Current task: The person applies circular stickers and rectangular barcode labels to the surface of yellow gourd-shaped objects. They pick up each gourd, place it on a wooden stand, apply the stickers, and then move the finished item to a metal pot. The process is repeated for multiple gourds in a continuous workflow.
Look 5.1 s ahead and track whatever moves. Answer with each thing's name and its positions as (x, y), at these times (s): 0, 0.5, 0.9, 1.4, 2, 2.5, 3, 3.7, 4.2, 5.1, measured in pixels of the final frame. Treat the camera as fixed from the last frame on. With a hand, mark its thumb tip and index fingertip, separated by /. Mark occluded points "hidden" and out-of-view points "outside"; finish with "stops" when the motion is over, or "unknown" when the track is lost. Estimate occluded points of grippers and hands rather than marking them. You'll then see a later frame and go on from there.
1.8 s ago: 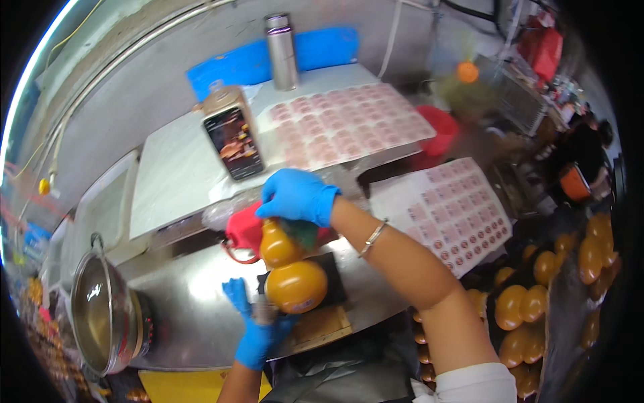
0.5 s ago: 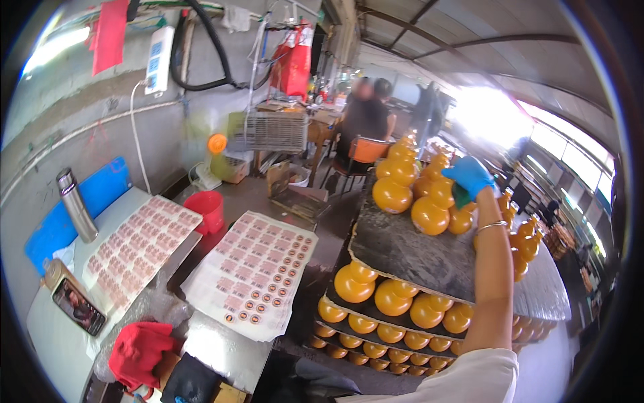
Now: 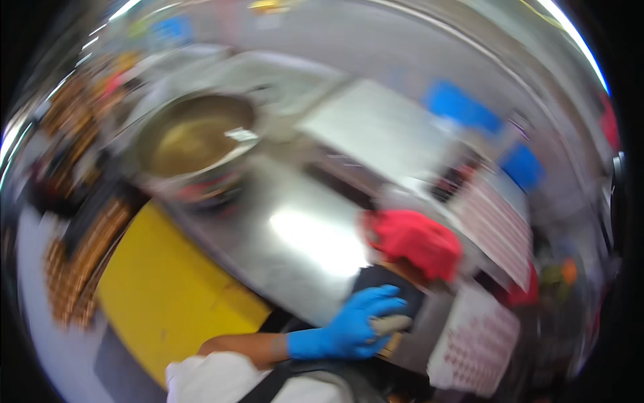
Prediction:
yellow divider board: (171, 297) (171, 297) (166, 332) (150, 328) (95, 347) hidden outside outside hidden hidden
yellow gourd-shaped bottle: hidden hidden hidden hidden hidden outside outside outside outside (76, 279)
left hand: (388, 334)/(407, 318) (142, 345)/(133, 345) (161, 391)/(167, 398) (139, 356)/(141, 363) (99, 391)/(107, 394) unknown

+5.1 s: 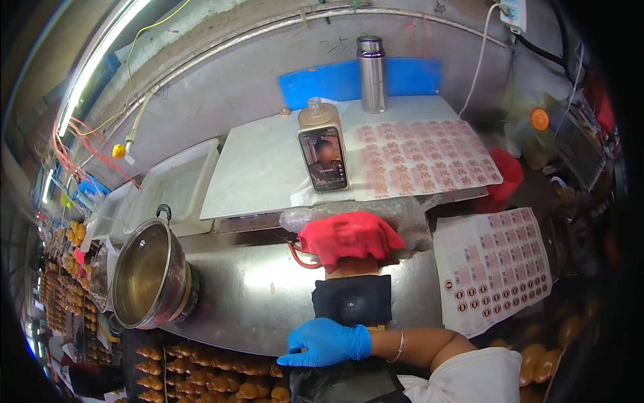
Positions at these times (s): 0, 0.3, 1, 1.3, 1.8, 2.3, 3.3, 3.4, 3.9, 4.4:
yellow gourd-shaped bottle: (134, 388) (81, 336) (142, 248) (146, 250) (146, 251) (147, 247) (142, 253) (146, 253) (145, 246) (136, 257)
green scraper card: hidden hidden hidden hidden hidden hidden hidden hidden (392, 354) (445, 295)
left hand: outside (59, 347)/(53, 347) (119, 236)/(111, 242) (131, 254)/(124, 263) (139, 281)/(137, 277) (142, 277)/(134, 267) (146, 281)/(136, 272) (146, 275)/(137, 271) (134, 269)/(132, 265) (108, 267)/(113, 273)
right hand: (283, 365)/(302, 355) (304, 350)/(321, 346) (378, 322)/(384, 330) (368, 320)/(375, 329) (356, 328)/(361, 333) (357, 331)/(364, 336) (358, 331)/(362, 339) (357, 332)/(361, 338) (377, 307)/(373, 321) (468, 260)/(452, 278)

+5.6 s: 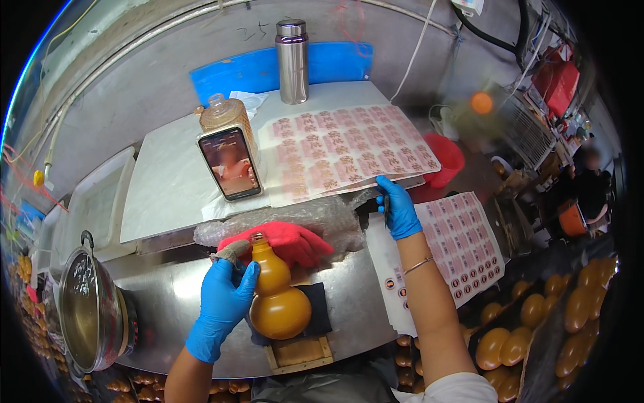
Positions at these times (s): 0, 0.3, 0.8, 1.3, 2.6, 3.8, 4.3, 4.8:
green scraper card: (385, 206) (377, 201) (382, 208) (372, 203) (364, 326) (334, 352) (329, 355) (331, 339)
rectangular lettering decal: hidden hidden hidden (363, 175) (318, 281) (292, 325) (288, 320) (287, 316)
left hand: (257, 269)/(248, 246) (257, 269)/(248, 248) (259, 276)/(251, 257) (257, 275)/(252, 257) (290, 333)/(260, 299) (277, 328)/(257, 289) (284, 333)/(257, 287) (263, 313)/(256, 283)
right hand: (379, 179)/(376, 181) (376, 173)/(372, 175) (392, 171)/(387, 183) (363, 169)/(359, 180) (335, 290)/(337, 281) (310, 315)/(313, 287) (297, 325)/(303, 282) (306, 309)/(304, 282)

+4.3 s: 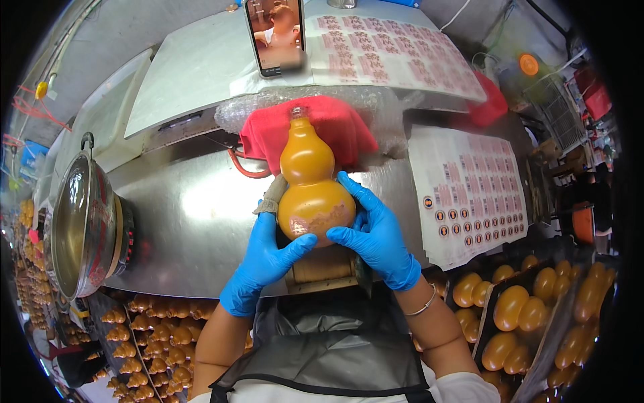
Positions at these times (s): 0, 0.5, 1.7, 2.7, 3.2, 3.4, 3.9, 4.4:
green scraper card: (362, 272) (365, 253) (368, 250) (368, 216) (352, 233) (364, 237) (357, 256) (354, 259)
rectangular lettering decal: (318, 221) (317, 216) (315, 203) (316, 203) (319, 205) (318, 204) (315, 215) (311, 218)
left hand: (313, 236)/(284, 177) (291, 207)/(283, 173) (303, 224)/(280, 172) (286, 203)/(279, 167) (299, 208)/(284, 161) (303, 218)/(282, 166) (294, 212)/(277, 170) (294, 208)/(274, 167)
right hand: (330, 227)/(342, 176) (343, 208)/(341, 178) (337, 215)/(337, 176) (387, 211)/(380, 197) (367, 252)/(359, 255) (382, 249)/(368, 254) (334, 199)/(329, 179) (326, 204)/(330, 178)

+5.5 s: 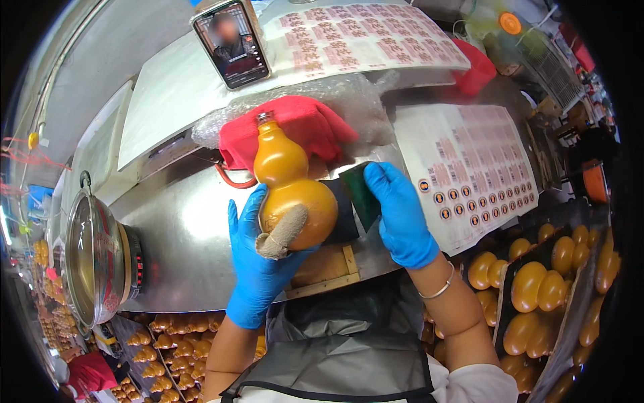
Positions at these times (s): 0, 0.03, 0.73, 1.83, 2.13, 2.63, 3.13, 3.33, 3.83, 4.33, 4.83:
green scraper card: (361, 193) (356, 196) (328, 217) (344, 250) (302, 202) (342, 177) (267, 190) (315, 238) (319, 265) (401, 250) (461, 265)
left hand: (312, 241)/(290, 199) (312, 242)/(290, 200) (305, 245)/(282, 206) (303, 244)/(260, 196) (303, 246)/(261, 197) (310, 240)/(281, 195) (316, 239)/(274, 192) (310, 231)/(275, 192) (304, 239)/(267, 195) (300, 241)/(258, 205) (303, 247)/(262, 198)
right hand: (363, 170)/(355, 175) (362, 174)/(357, 173) (325, 219)/(337, 199) (358, 266)/(351, 263) (300, 194)/(298, 176) (337, 153)/(339, 143) (271, 187)/(268, 177) (317, 269)/(298, 265) (330, 286)/(323, 292) (425, 237)/(413, 242) (481, 222)/(474, 219)

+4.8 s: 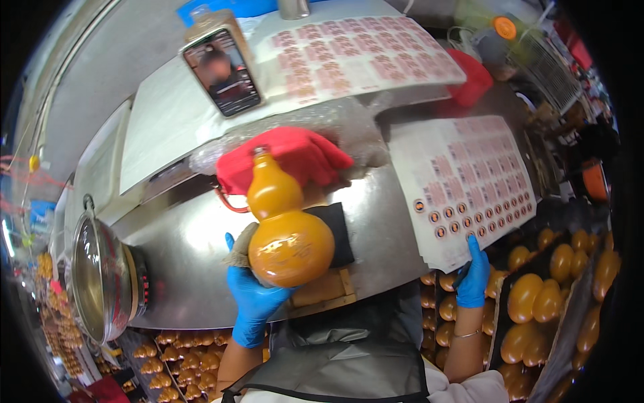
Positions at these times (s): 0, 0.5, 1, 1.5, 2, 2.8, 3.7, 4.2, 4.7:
green scraper card: (458, 277) (458, 286) (361, 210) (338, 246) (330, 246) (330, 240) (332, 256) (327, 239) (336, 180)
rectangular lettering decal: (293, 248) (293, 246) (301, 257) (299, 259) (297, 260) (299, 261) (300, 259) (297, 256) (297, 254)
round logo sticker: (471, 237) (484, 251) (274, 214) (280, 209) (282, 210) (282, 210) (280, 205) stops
left hand: (300, 273)/(259, 227) (297, 277)/(255, 227) (250, 217)/(234, 184) (274, 210)/(248, 170) (276, 209)/(246, 171) (273, 208)/(247, 172) (276, 205)/(248, 167) (270, 205)/(249, 168) (285, 208)/(253, 155)
right hand: (476, 235)/(470, 232) (483, 256)/(483, 251) (282, 214)/(297, 198) (281, 209)/(303, 205) (289, 203)/(304, 204) (288, 199)/(304, 204) (285, 213)/(306, 207) (284, 191)/(307, 200) (333, 130)/(319, 153)

